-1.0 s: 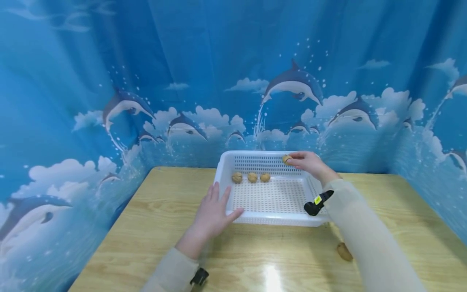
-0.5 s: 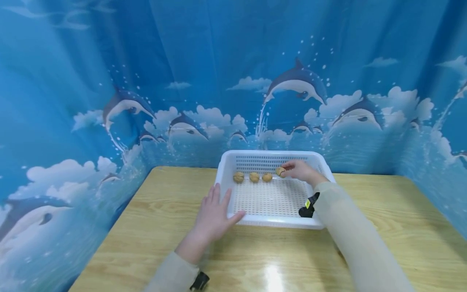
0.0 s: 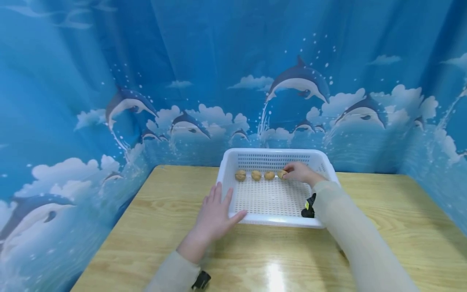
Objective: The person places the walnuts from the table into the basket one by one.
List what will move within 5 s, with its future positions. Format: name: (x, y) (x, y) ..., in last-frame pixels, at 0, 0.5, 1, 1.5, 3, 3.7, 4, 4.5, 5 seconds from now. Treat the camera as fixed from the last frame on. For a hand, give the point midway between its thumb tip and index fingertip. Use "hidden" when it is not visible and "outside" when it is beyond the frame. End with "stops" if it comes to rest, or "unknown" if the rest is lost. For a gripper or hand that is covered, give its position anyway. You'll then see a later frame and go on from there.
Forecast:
small tan walnut: hidden hidden (360, 232) (360, 232) (358, 231) (363, 213) (368, 204) (359, 193) (342, 185)
right hand: (282, 173) (291, 159) (311, 162) (339, 178) (355, 227) (361, 210) (366, 201) (358, 190) (341, 181)

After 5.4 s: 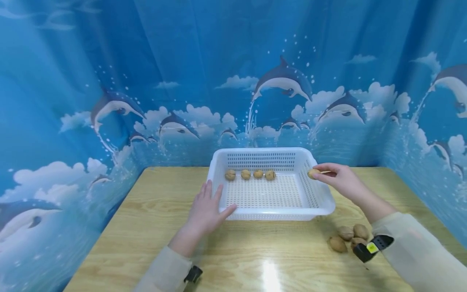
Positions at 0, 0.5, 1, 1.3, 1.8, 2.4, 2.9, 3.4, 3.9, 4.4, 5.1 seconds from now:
small tan walnut: (314, 174) (305, 168) (297, 160) (295, 156) (292, 152) (284, 161) (284, 166) (289, 185) stops
right hand: (313, 170) (303, 165) (296, 157) (294, 153) (290, 150) (282, 158) (282, 165) (284, 159) (290, 151) (313, 164) (343, 192)

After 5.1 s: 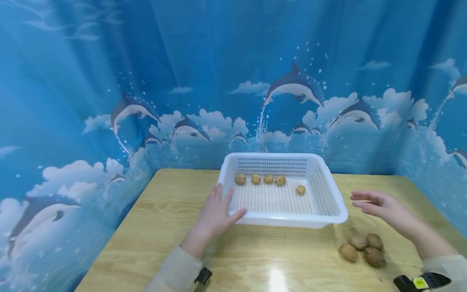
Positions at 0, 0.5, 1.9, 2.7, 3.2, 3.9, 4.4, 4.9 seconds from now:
round light brown walnut: (374, 242) (374, 242) (369, 216) (350, 204) (325, 190) (284, 172) (268, 167) (254, 165)
right hand: (355, 198) (370, 231) (369, 214) (352, 201) (326, 188) (284, 171) (266, 166) (253, 163)

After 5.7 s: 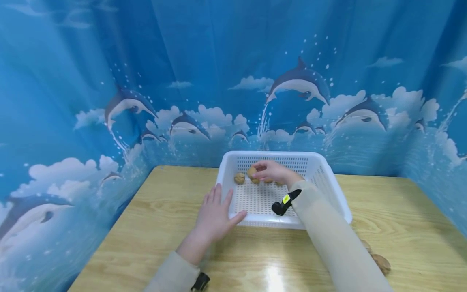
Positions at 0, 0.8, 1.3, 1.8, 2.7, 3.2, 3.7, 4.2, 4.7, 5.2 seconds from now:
round light brown walnut: (252, 173) (239, 189) stops
right hand: (250, 173) (247, 177) (259, 161) (298, 176) (349, 205) (361, 214) (366, 223) (374, 234) (375, 250) (378, 259)

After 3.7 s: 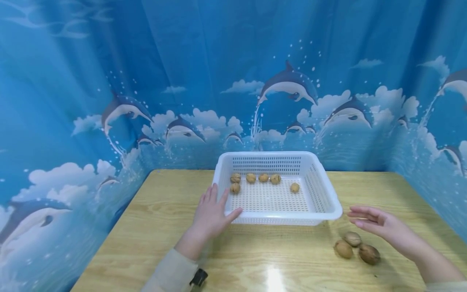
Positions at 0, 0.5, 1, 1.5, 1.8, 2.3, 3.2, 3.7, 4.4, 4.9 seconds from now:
large dark brown walnut: (369, 254) (369, 254) (369, 254) (368, 253) (369, 251) (367, 236) (358, 216) (343, 207) (321, 192) (310, 187)
right hand: (355, 215) (362, 225) (365, 240) (368, 249) (368, 249) (369, 234) (360, 215) (344, 205) (322, 191) (310, 184)

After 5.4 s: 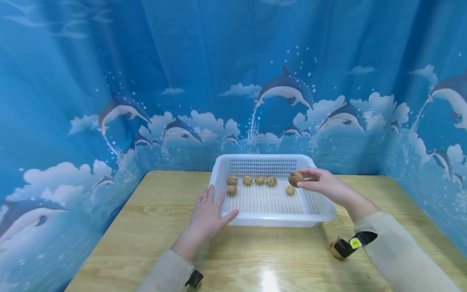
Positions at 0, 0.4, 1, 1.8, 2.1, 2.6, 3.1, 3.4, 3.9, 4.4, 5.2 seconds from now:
large dark brown walnut: (296, 179) (281, 170) (263, 162) (248, 180) (247, 183) stops
right hand: (296, 177) (280, 169) (261, 161) (247, 180) (247, 183) (256, 168) (285, 180) (304, 188) (323, 203) (343, 222) (345, 241)

